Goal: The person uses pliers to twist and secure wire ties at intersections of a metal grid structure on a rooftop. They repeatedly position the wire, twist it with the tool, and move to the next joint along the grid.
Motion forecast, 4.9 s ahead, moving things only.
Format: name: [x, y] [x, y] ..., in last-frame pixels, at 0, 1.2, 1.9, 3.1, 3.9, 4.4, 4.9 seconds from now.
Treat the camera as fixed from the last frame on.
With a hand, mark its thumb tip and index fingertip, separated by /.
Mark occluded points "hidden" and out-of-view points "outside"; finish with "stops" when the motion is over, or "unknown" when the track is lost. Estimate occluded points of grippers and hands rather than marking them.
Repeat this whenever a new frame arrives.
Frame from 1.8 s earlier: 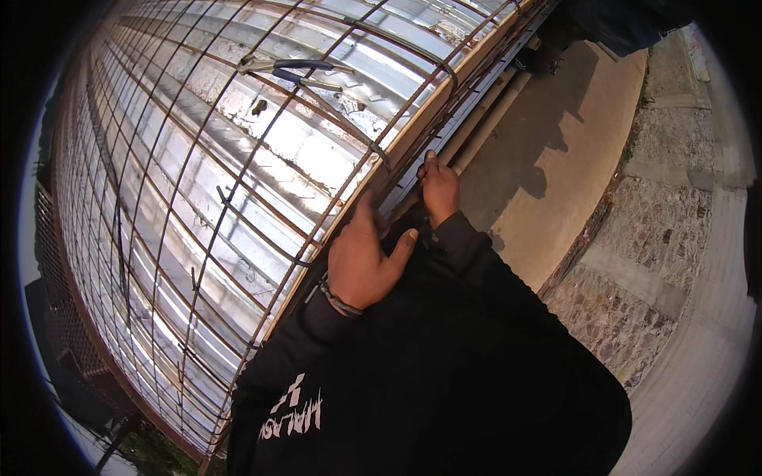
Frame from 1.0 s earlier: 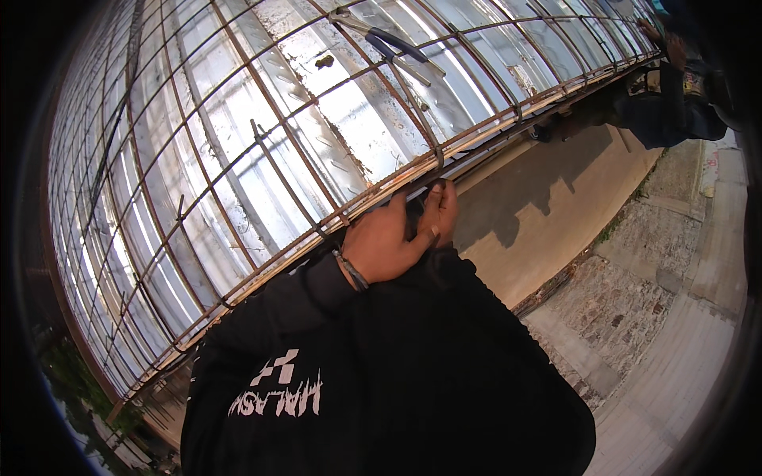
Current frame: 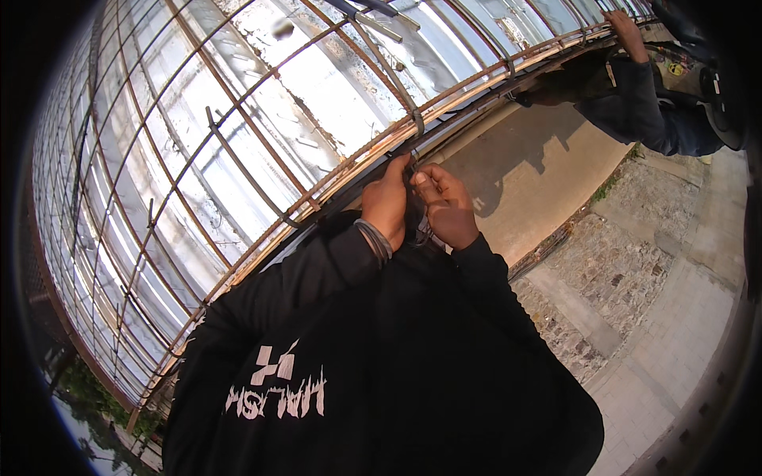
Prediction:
blue-handled pliers: [363, 10] [363, 10] outside [451, 197] [440, 204] [446, 204] [449, 200]
left hand: [405, 157]/[413, 167] [483, 208]/[440, 190] [470, 237]/[431, 167] [479, 226]/[449, 165] [465, 252]/[469, 220] [451, 233]/[452, 218] [448, 222]/[448, 186]
right hand: [416, 176]/[409, 184] [411, 231]/[403, 221] [376, 14]/outside [480, 244]/[452, 212] [513, 244]/[447, 218] [507, 240]/[439, 215] [470, 224]/[442, 205]

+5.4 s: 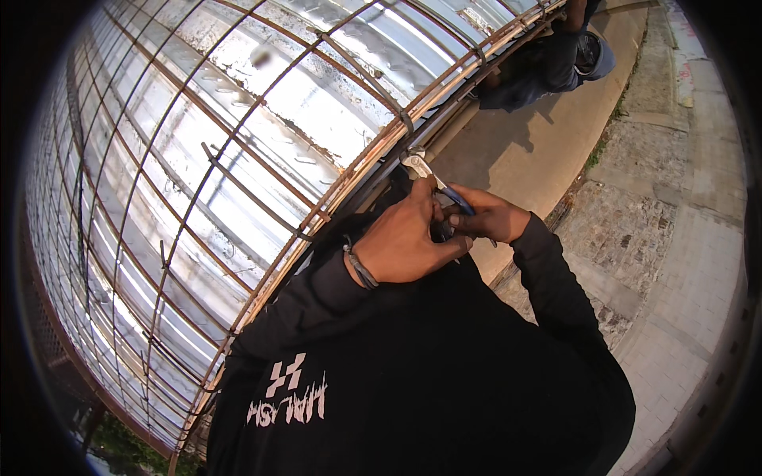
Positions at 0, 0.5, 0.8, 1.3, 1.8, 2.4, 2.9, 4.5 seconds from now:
blue-handled pliers: [442, 193] [436, 187] [436, 193] [440, 181] [435, 156] [429, 163] [446, 157] [404, 170]
thin tie wire: hidden hidden hidden hidden [412, 192] [384, 207] [419, 210] hidden
left hand: [465, 243]/[436, 192] [457, 243]/[435, 193] [446, 221]/[432, 194] [443, 210]/[431, 186] [436, 208]/[428, 185] [370, 151]/[395, 153] [426, 178]/[455, 167] [420, 259]/[409, 239]
right hand: [452, 221]/[433, 193] [447, 217]/[430, 183] [448, 217]/[429, 197] [445, 197]/[443, 187] [400, 155]/[411, 148] [410, 162]/[409, 146] [415, 163]/[408, 160] [396, 155]/[393, 159]

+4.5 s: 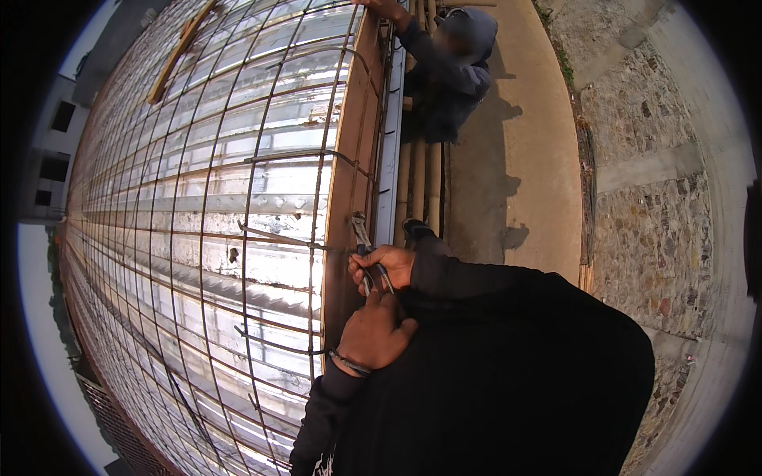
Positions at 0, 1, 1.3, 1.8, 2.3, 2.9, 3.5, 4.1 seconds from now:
blue-handled pliers: [369, 262] [413, 250] [408, 250] [403, 249] [402, 265] [409, 258] [409, 253] [415, 255]
left hand: [410, 322]/[397, 311] [427, 298]/[398, 270] [427, 295]/[410, 294] [420, 303]/[411, 293] [376, 233]/[391, 241] [384, 233]/[396, 246] [392, 230]/[408, 241] [396, 229]/[412, 237]
right hand: [355, 257]/[355, 261] [414, 262]/[397, 256] [417, 269]/[396, 261] [423, 260]/[395, 266] [417, 258]/[410, 268] [442, 280]/[429, 272] [446, 274]/[429, 274] [442, 270]/[430, 249]

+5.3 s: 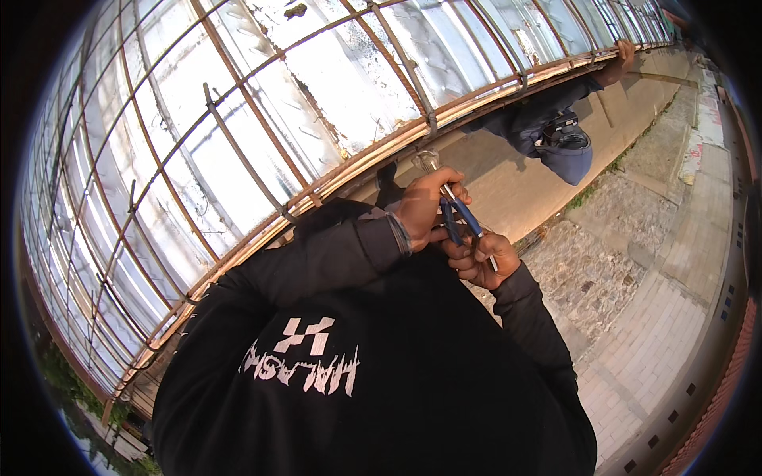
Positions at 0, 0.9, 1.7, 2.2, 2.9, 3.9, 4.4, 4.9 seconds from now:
blue-handled pliers: [450, 203] [442, 200] [436, 215] [434, 211] [430, 208] [423, 202] [470, 215] [375, 96]
left hand: [457, 168]/[458, 195] [453, 164]/[457, 186] [462, 179]/[436, 196] [455, 187]/[443, 205] [457, 178]/[447, 208] [448, 182]/[434, 200] [481, 222]/[480, 220] [379, 50]/[404, 57]
right hand: [479, 256]/[444, 239] [436, 238]/[460, 204] [457, 231]/[446, 246] [446, 248]/[450, 256] [412, 245]/[434, 216] [406, 240]/[408, 223] [428, 239]/[431, 214] [408, 155]/[405, 117]

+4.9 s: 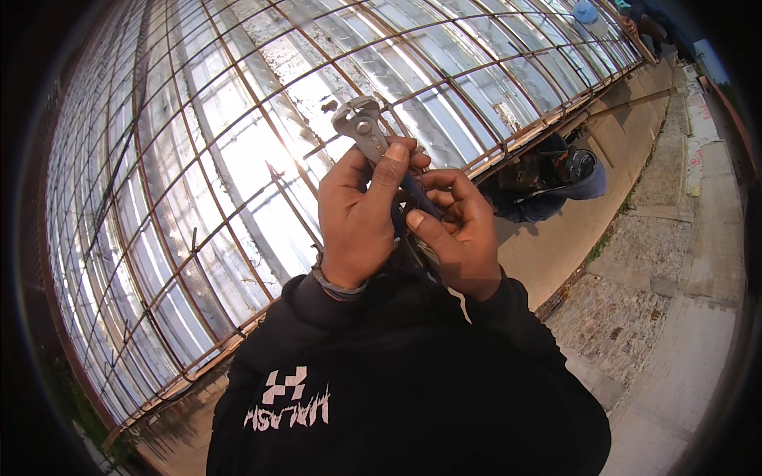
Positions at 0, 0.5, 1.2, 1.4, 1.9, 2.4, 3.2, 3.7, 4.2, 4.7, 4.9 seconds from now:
blue-handled pliers: [395, 176] [324, 141] [329, 132] [327, 137] [319, 141] [338, 155] [295, 202] [326, 172] [324, 213] [325, 212] [325, 198]
thin tie wire: hidden [373, 188] [372, 179] [378, 180] [390, 131] [379, 163] [352, 168] [415, 140] [378, 192] [390, 173] [382, 169]
left hand: [396, 149]/[410, 150] [298, 102]/[330, 100] [314, 101]/[326, 95] [306, 108]/[317, 101] [308, 110]/[318, 133] [339, 127]/[332, 130] [269, 139]/[303, 141] [324, 190]/[330, 128] [324, 209]/[330, 190] [335, 273]/[327, 194] [332, 253]/[322, 185]
right hand: [419, 213]/[415, 189] [403, 165]/[372, 149] [402, 173]/[383, 180] [406, 183]/[391, 187] [462, 135]/[441, 131] [423, 178]/[408, 164] [363, 163]/[368, 165] [441, 144]/[436, 142] [401, 192]/[394, 190] [415, 173]/[408, 173] [406, 171]/[399, 166]

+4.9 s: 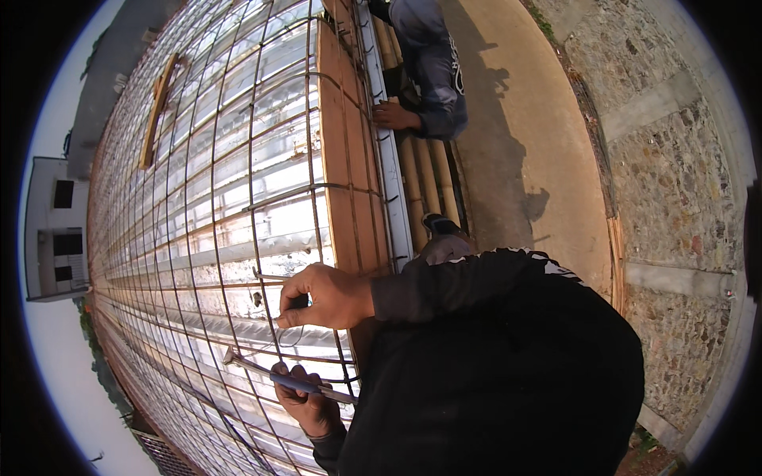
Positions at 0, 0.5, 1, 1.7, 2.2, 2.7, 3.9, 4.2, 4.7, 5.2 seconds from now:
blue-handled pliers: [286, 380] [289, 383] [301, 375] [267, 394] [230, 338] hidden hidden hidden hidden hidden
thin tie wire: [282, 333] [281, 336] [289, 318] [275, 343] [306, 211] [273, 289] [251, 325] [260, 332] [242, 338] [245, 307]
left hand: [315, 401]/[284, 368] [305, 393]/[289, 370] [334, 378]/[310, 370] [300, 390]/[265, 373] [240, 347]/[241, 356] [203, 330]/[206, 297] [170, 372]/[175, 368] [172, 358]/[173, 359] [186, 366]/[193, 376] [190, 358]/[202, 358]
right hand: [284, 324]/[287, 315] [283, 321]/[288, 315] [293, 310]/[297, 303] [267, 327]/[273, 314] [322, 198]/[326, 204] [295, 277]/[297, 274] [275, 333]/[260, 310] [268, 292]/[247, 326] [252, 320]/[237, 325] [258, 288]/[247, 291]

